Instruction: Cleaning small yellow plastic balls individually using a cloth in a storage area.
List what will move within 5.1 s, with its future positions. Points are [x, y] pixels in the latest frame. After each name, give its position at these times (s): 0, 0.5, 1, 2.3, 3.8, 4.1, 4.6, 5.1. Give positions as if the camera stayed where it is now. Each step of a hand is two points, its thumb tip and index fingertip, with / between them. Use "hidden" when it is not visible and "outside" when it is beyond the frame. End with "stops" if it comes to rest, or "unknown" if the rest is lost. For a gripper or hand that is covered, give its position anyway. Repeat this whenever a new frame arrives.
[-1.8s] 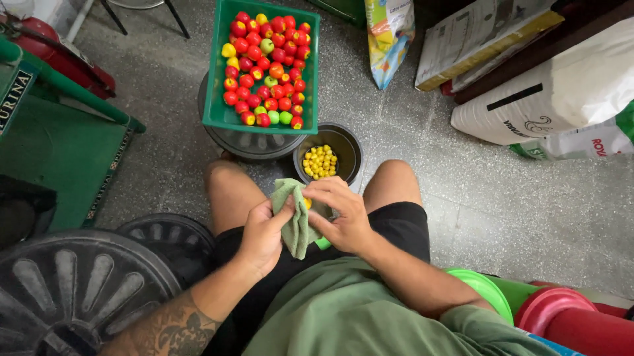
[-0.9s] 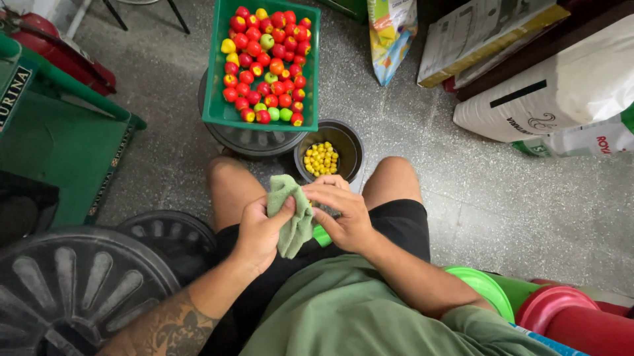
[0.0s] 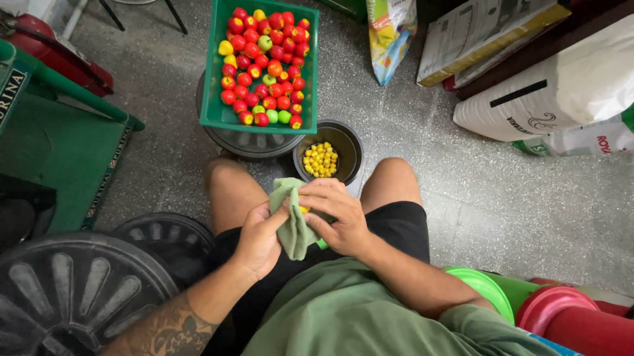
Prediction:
light green cloth: [293, 219] [292, 223] [290, 223] [290, 224] [306, 233] stops
left hand: [292, 196]/[297, 200] [292, 194]/[298, 200] [293, 192]/[298, 201] [291, 192]/[300, 202] [299, 203]/[305, 217] [301, 206]/[306, 220] [302, 200]/[307, 212] [306, 203]/[310, 214]
right hand: [302, 214]/[296, 201] [303, 216]/[300, 198] [299, 215]/[297, 199] [297, 216]/[295, 203] [343, 169]/[347, 158] [330, 195]/[331, 188] [324, 218]/[319, 211] [374, 162]/[391, 153]

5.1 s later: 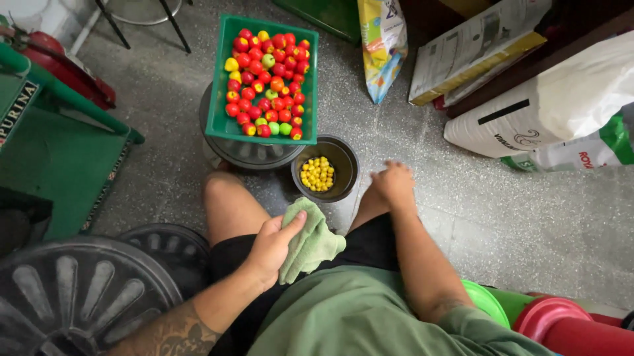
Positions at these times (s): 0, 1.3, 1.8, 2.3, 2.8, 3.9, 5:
light green cloth: [309, 240] [311, 241] [311, 241] [310, 241] [311, 241] [310, 238] [301, 228]
small yellow plastic ball: [231, 64] [231, 64] [231, 64] [231, 64] [231, 64] [231, 64] [291, 148]
left hand: [308, 209]/[312, 221] [304, 215]/[314, 220] [305, 214]/[314, 220] [304, 214]/[315, 219] [305, 215]/[315, 219] [314, 210]/[318, 219] [281, 203]/[295, 212]
right hand: [371, 174]/[386, 166] [385, 172]/[408, 177] [385, 171]/[408, 177] [385, 172]/[407, 177] [385, 172]/[408, 176] [310, 91]/[309, 86] [289, 155]/[291, 144]

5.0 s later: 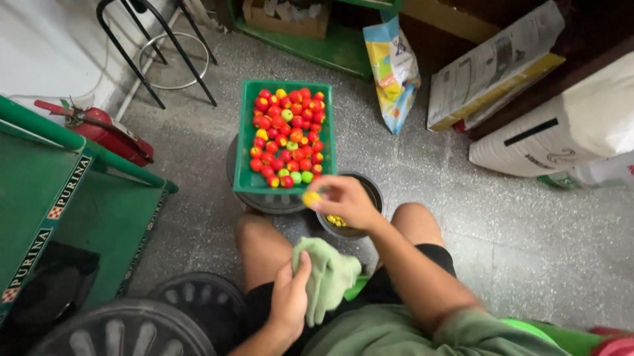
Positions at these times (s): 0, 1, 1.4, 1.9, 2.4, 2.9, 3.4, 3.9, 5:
small yellow plastic ball: [311, 199] [321, 272] hidden hidden hidden [330, 273] [327, 272] hidden [320, 269]
left hand: [305, 253]/[319, 259] [300, 258]/[313, 262] [320, 254]/[329, 257] [324, 259]/[330, 252] [317, 255]/[328, 256] [312, 254]/[327, 258] [312, 258]/[327, 258] [310, 255]/[326, 255] [308, 254]/[319, 254]
right hand: [310, 204]/[310, 193] [318, 277]/[321, 260] [329, 267]/[325, 254] [327, 272]/[326, 263] [328, 273]/[324, 261] [324, 271]/[316, 260] [319, 272]/[317, 260] [319, 274]/[317, 262] [324, 265]/[315, 253]

